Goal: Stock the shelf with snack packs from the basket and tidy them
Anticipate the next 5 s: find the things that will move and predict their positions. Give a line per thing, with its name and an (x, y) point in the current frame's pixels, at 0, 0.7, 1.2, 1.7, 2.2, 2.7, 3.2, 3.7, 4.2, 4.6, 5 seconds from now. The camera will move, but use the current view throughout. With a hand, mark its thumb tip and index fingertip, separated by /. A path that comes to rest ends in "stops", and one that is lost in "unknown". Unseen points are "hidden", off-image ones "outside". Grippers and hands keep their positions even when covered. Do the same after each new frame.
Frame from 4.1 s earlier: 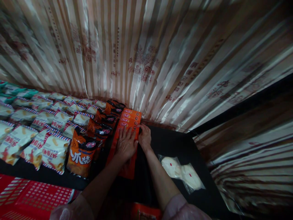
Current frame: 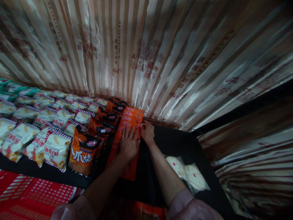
left hand: (139, 140)/(138, 131) (140, 144)/(138, 133) (141, 148)/(139, 137) (140, 149)/(137, 136) (139, 149)/(136, 137) (138, 149)/(136, 136) (139, 148)/(136, 136) (139, 148)/(136, 136) (140, 149)/(136, 136) (141, 148)/(137, 136) (136, 143)/(132, 131)
right hand: (142, 126)/(140, 126) (143, 126)/(141, 125) (147, 132)/(144, 129) (143, 133)/(141, 129) (143, 133)/(141, 129) (142, 133)/(140, 129) (143, 133)/(140, 129) (142, 133)/(140, 128) (143, 133)/(142, 128) (144, 133)/(143, 129) (146, 128)/(143, 124)

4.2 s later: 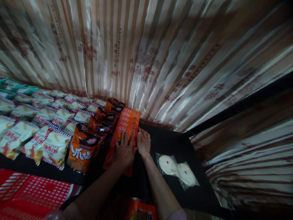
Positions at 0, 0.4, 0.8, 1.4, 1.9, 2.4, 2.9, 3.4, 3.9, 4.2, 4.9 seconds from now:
left hand: (136, 148)/(133, 135) (137, 147)/(134, 135) (133, 142)/(129, 131) (132, 141)/(129, 131) (132, 141)/(129, 131) (132, 141)/(129, 130) (132, 141)/(129, 130) (132, 141)/(129, 130) (134, 142)/(133, 131) stops
right hand: (140, 133)/(138, 128) (141, 133)/(139, 129) (142, 129)/(140, 125) (139, 127)/(137, 125) (138, 125)/(137, 126) (138, 125)/(137, 126) (138, 126)/(137, 126) (138, 126)/(138, 126) (143, 125)/(140, 125) (146, 129)/(141, 127) (143, 133)/(139, 131)

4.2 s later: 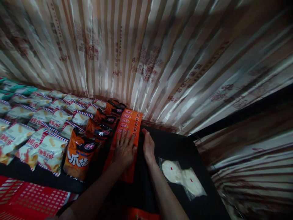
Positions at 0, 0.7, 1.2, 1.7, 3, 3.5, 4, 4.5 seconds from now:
orange snack stick pack: (143, 219) (143, 219) (143, 219) (143, 219) outside outside outside outside
right hand: (148, 132)/(143, 130) (145, 137)/(140, 134) (144, 145)/(139, 140) (141, 155)/(137, 148) outside outside outside outside

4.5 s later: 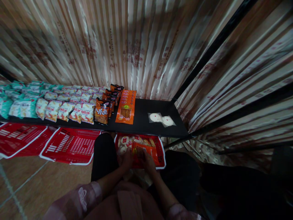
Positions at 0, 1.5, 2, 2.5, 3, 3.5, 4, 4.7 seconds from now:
orange snack stick pack: (139, 154) (141, 148) (140, 146) (136, 144) (135, 141) stops
left hand: (131, 155)/(133, 153) (129, 139)/(129, 136) (132, 142)/(133, 143) (128, 140)/(129, 142) (127, 138)/(128, 139) (127, 140)/(124, 133) (129, 141)/(130, 135) (134, 142)/(134, 136)

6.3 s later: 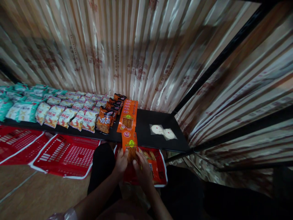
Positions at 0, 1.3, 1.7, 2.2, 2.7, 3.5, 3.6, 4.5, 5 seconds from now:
orange snack stick pack: (130, 151) (131, 142) (129, 137) (128, 132) (127, 130) (128, 125) stops
left hand: (128, 147)/(130, 148) (127, 137)/(128, 136) (125, 132)/(126, 131) (122, 130)/(122, 128) (122, 127)/(121, 124) (123, 125)/(121, 121) (123, 125)/(120, 120) (129, 125)/(128, 120) (130, 122)/(130, 118)
right hand: (135, 161)/(135, 153) (136, 144)/(139, 143) (134, 137)/(137, 135) (133, 135)/(137, 131) (132, 132)/(135, 128) (132, 128)/(135, 124) stops

